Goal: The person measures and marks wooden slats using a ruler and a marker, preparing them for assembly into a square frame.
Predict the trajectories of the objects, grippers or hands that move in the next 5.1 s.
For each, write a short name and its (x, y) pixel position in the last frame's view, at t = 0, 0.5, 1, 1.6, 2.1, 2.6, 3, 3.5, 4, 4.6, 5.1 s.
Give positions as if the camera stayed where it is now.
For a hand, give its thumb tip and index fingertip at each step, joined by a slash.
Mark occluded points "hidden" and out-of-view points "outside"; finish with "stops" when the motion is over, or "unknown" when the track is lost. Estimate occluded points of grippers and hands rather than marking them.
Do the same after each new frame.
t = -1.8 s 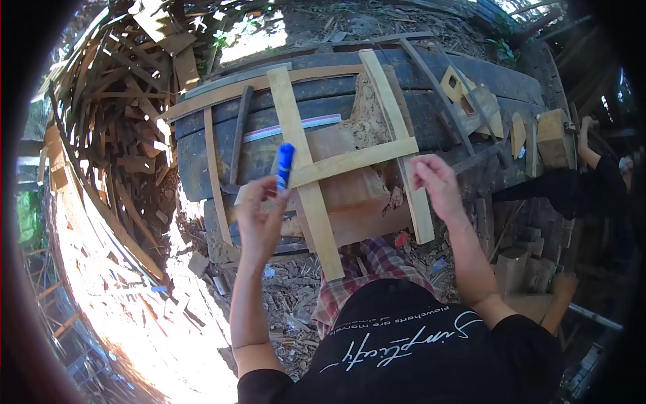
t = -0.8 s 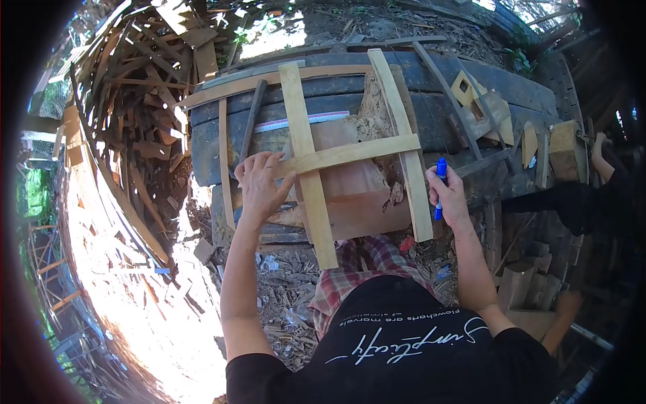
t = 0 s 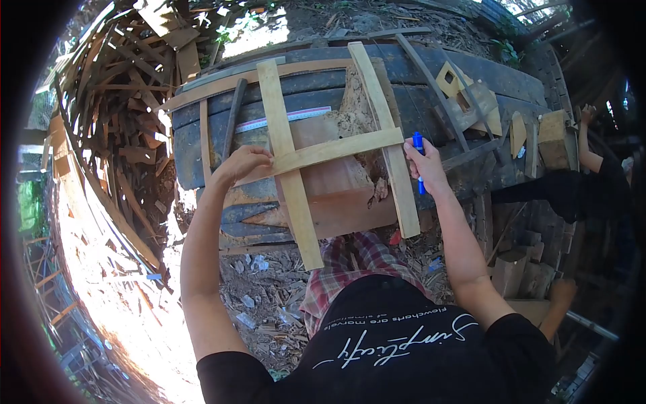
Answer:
blue marker: (419, 162) (417, 159) (429, 140) (438, 159) (458, 205) (444, 157) (397, 142) (441, 158) (422, 138) (398, 131) (420, 190)
wooden slat with angled end: (319, 154) (317, 152) (326, 141) (326, 152) (340, 146) (326, 155) stops
left hand: (268, 163)/(270, 162) (268, 162)/(270, 162) (284, 161)/(283, 148) (260, 179)/(247, 167) (288, 181)/(277, 160) (304, 219)/(301, 219) (321, 242)/(316, 241) (214, 175)/(220, 173) (395, 169)/(393, 178) (356, 180)/(361, 178) (414, 205)/(407, 189)
right hand: (407, 145)/(407, 145) (404, 141)/(403, 140) (422, 115)/(415, 114) (428, 140)/(427, 134) (453, 203)/(456, 203) (433, 150)/(435, 150) (390, 146)/(398, 141) (440, 137)/(433, 139) (449, 116)/(426, 116) (420, 124)/(403, 128) (433, 195)/(417, 186)

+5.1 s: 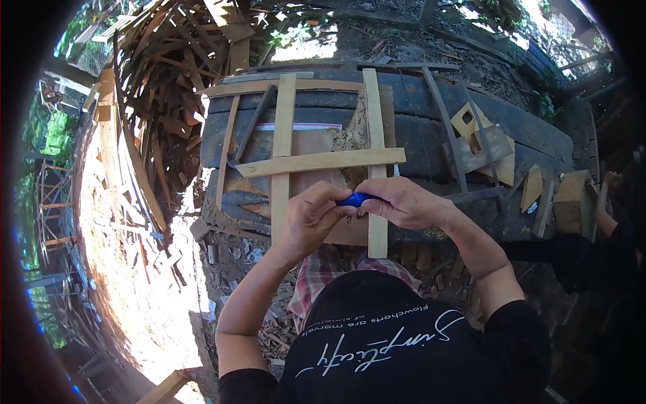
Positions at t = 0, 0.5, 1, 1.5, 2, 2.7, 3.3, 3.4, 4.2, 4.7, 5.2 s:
blue marker: (356, 200) (317, 186) (330, 215) (332, 212) (342, 164) (329, 197) (296, 164) (291, 162) (285, 163) (284, 166) (304, 183)
ruler with pink stripe: (299, 126) (299, 126) (295, 125) (276, 87) (249, 133) (269, 158) (270, 159) (271, 160) (275, 160) (276, 160) (251, 155)
left hand: (349, 212)/(345, 196) (254, 112)/(252, 113) (283, 126)/(282, 118) (269, 90)/(269, 91) (248, 167)/(247, 163) (269, 187)/(265, 177) (268, 187)/(262, 177) (268, 189)/(263, 179) (271, 190)/(265, 179) (270, 189)/(264, 178) (253, 187)/(247, 176)
right hand: (364, 205)/(358, 197) (321, 186)/(320, 200) (330, 212)/(328, 220) (331, 208)/(328, 213) (351, 144)/(334, 161) (314, 202)/(317, 197) (282, 164)/(285, 157) (277, 162)/(280, 156) (274, 164)/(277, 158) (275, 168)/(276, 159) (292, 187)/(291, 180)

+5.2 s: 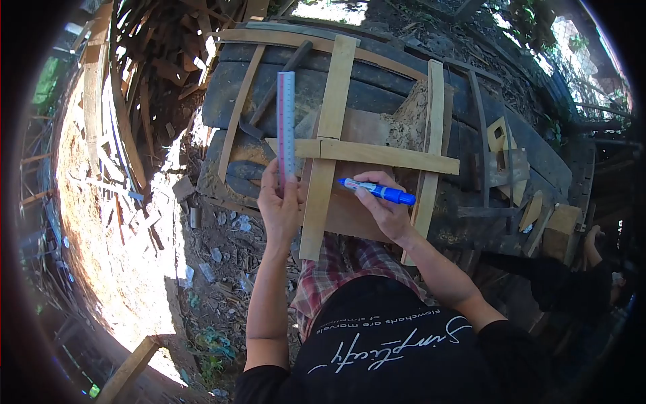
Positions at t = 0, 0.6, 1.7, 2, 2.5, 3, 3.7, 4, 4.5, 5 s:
blue marker: (378, 190) (485, 192) (462, 187) (461, 187) (457, 179) (449, 189) (452, 191) (451, 191) (461, 188) (459, 186)
left hand: (296, 177)/(285, 158) (262, 144)/(257, 127) (303, 152)/(300, 131) (302, 151)/(300, 132) (299, 152)/(297, 133) (300, 151)/(297, 133) (301, 152)/(296, 133) (299, 152)/(295, 133) (299, 151)/(298, 133) (301, 149)/(300, 131)
right hand: (360, 192)/(359, 181) (476, 181)/(475, 179) (456, 172)/(456, 163) (455, 172)/(455, 163) (437, 179)/(460, 162) (424, 188)/(464, 176) (435, 190)/(455, 181) (435, 190)/(455, 180) (455, 179)/(460, 174) (452, 178)/(454, 177)

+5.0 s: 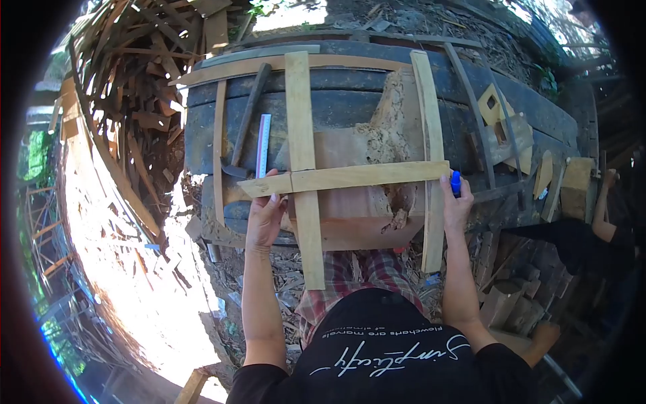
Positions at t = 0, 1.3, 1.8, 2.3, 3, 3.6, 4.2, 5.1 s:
blue marker: (455, 183) (452, 190) (432, 161) (439, 135) (482, 183) (410, 210) (432, 193) (454, 160)
ruler with pink stripe: (261, 157) (261, 157) (261, 157) (261, 157) (264, 171) (264, 157) (257, 165) (260, 156)
left hand: (276, 193)/(273, 171) (271, 243)/(269, 230) (272, 281)/(267, 272) (293, 289)/(290, 284) (271, 187)/(269, 184) (255, 192)/(249, 181) (236, 182)/(235, 181) (238, 241)/(236, 243)
right hand: (445, 177)/(449, 173) (449, 181)/(450, 173) (428, 163)/(435, 152) (436, 136)/(435, 130) (496, 156)/(480, 153) (412, 185)/(408, 181) (422, 179)/(426, 183) (446, 158)/(448, 157)

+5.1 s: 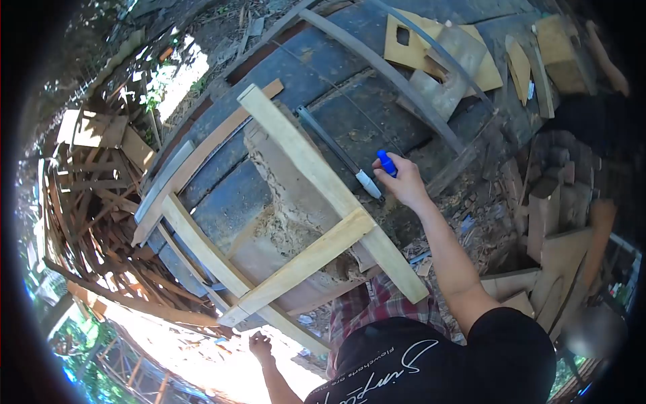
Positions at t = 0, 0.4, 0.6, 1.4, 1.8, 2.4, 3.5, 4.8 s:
blue marker: (388, 165) (371, 168) (376, 173) (329, 346) outside (243, 401) (194, 403) (245, 259)
left hand: (258, 332)/(259, 332) (287, 331)/(286, 329) (287, 328)/(287, 324) (264, 359)/(267, 355) outside (252, 403)/(255, 400) outside (169, 330)/(171, 328)
right hand: (375, 172)/(378, 165) (371, 176)/(377, 167) (364, 182)/(367, 181) (317, 347)/(306, 331) outside outside/(246, 399) (183, 400)/(193, 403) (245, 271)/(255, 260)

